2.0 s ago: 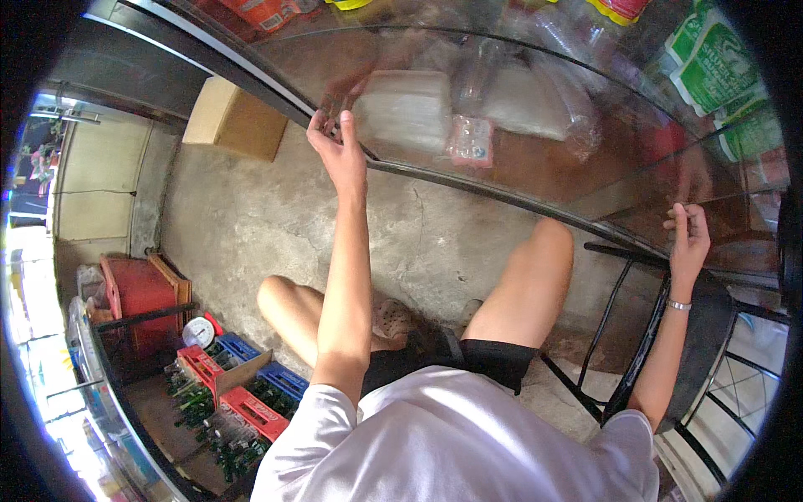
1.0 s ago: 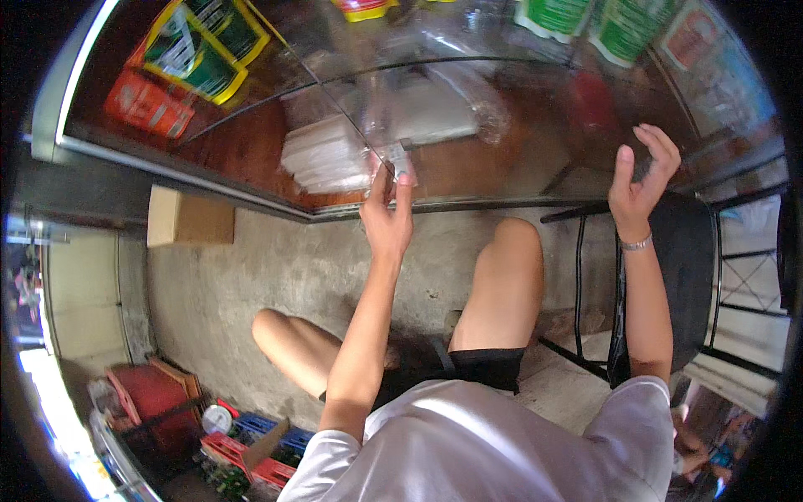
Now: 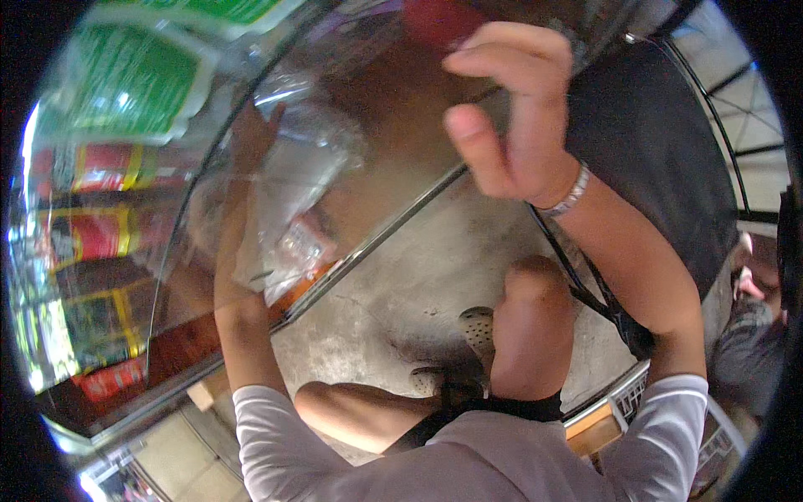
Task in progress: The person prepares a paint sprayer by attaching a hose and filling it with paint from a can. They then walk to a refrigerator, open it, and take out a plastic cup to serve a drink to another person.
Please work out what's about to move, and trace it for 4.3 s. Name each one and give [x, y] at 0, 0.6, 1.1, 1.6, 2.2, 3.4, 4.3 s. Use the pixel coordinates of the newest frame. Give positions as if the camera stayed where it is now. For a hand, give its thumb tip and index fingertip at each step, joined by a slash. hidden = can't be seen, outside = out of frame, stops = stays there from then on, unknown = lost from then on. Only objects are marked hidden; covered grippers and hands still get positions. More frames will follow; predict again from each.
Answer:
plastic sleeve of stacked cups: [220, 207] [229, 197] [214, 186] [236, 276] [278, 396] [282, 434] [268, 433]
left hand: [280, 106]/[251, 84] [263, 127]/[254, 87] [237, 167]/[200, 166] [220, 317]/[222, 288] [285, 356]/[286, 323] [310, 452]/[297, 431] [312, 448]/[262, 454]
right hand: [443, 106]/[444, 51] [421, 120]/[436, 64] [441, 97]/[446, 54] [458, 88]/[450, 57] [334, 341]/[297, 331] [324, 459]/[289, 423] outside/[245, 492]

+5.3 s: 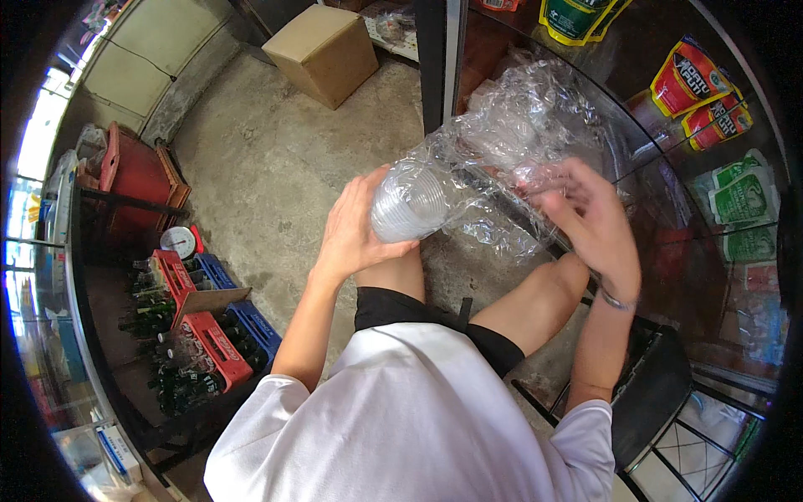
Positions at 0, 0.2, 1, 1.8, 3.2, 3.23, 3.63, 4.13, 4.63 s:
sliding glass cabinet door: [690, 213] [690, 213] [690, 213] [690, 213] [690, 213] [690, 213] [690, 213] [690, 213] [642, 211]
plastic sleeve of stacked cups: [424, 195] [425, 197] [402, 229] [412, 221] [456, 203] [460, 188] [558, 115] [586, 129] [586, 129]
clear plastic cup: hidden hidden hidden hidden [542, 312] [556, 311] [604, 379] [591, 304] [404, 150]
left hand: [413, 242]/[388, 169] [412, 245]/[397, 173] [412, 240]/[412, 187] [429, 235]/[413, 180] [440, 219]/[430, 187] [443, 192]/[428, 167] [545, 91]/[535, 85] [577, 329]/[586, 248] [414, 165]/[388, 116]
right hand: [532, 198]/[536, 172] [519, 181]/[490, 170] [454, 222]/[444, 214] [457, 219]/[459, 213] [522, 249]/[514, 243] [550, 246]/[539, 238] [659, 353]/[639, 352] [646, 292]/[644, 287] [720, 340]/[707, 340]

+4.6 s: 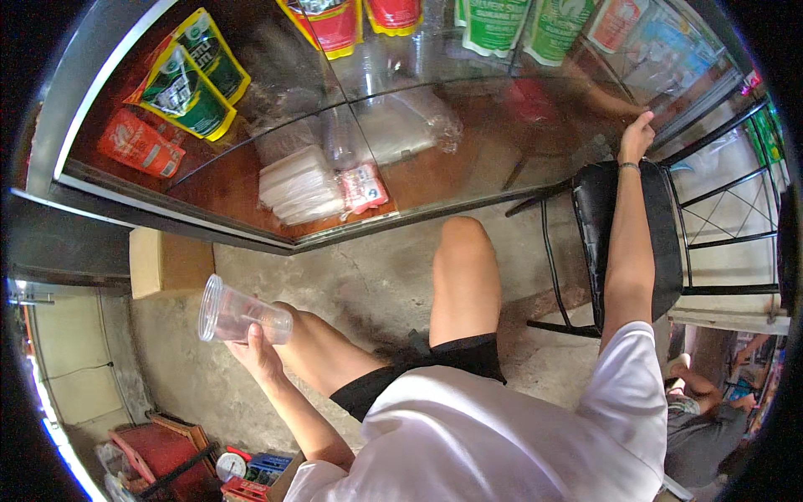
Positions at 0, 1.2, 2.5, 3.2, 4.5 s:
sliding glass cabinet door: [470, 107] [420, 102] hidden hidden hidden
clear plastic cup: [245, 316] [408, 202] [708, 460] hidden hidden
left hand: [254, 326]/[219, 302] [419, 255]/[372, 139] unknown
right hand: [645, 110]/[636, 122] [473, 127]/[516, 126] [688, 482]/[676, 487] [673, 490]/[665, 496] [687, 457]/[681, 461]

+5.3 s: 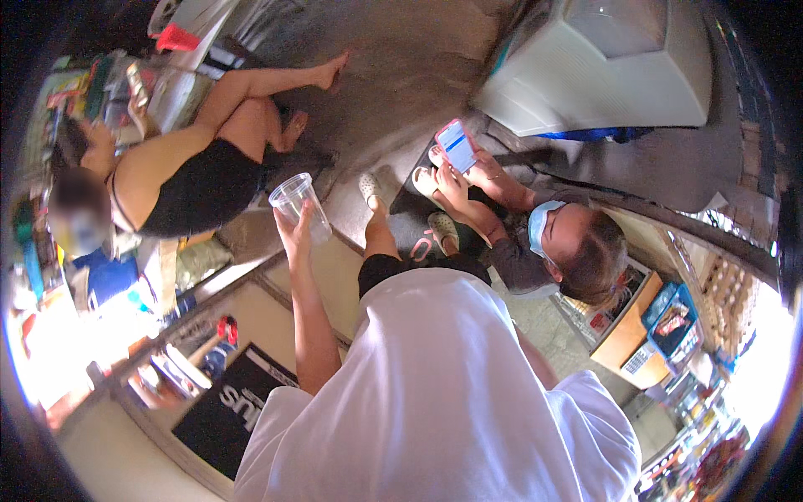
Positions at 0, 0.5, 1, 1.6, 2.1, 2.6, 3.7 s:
clear plastic cup: [301, 208] [303, 165] [293, 181] [300, 196] [304, 153] [292, 91] outside
left hand: [306, 202]/[291, 194] [310, 158]/[304, 154] [305, 176]/[289, 169] [313, 189]/[294, 184] [312, 144]/[299, 134] [302, 81]/[293, 71] outside
right hand: [491, 281]/[493, 282] [433, 297]/[436, 300] [421, 293]/[424, 296] [460, 266]/[460, 267] [444, 243]/[447, 246] [380, 216]/[386, 225] outside

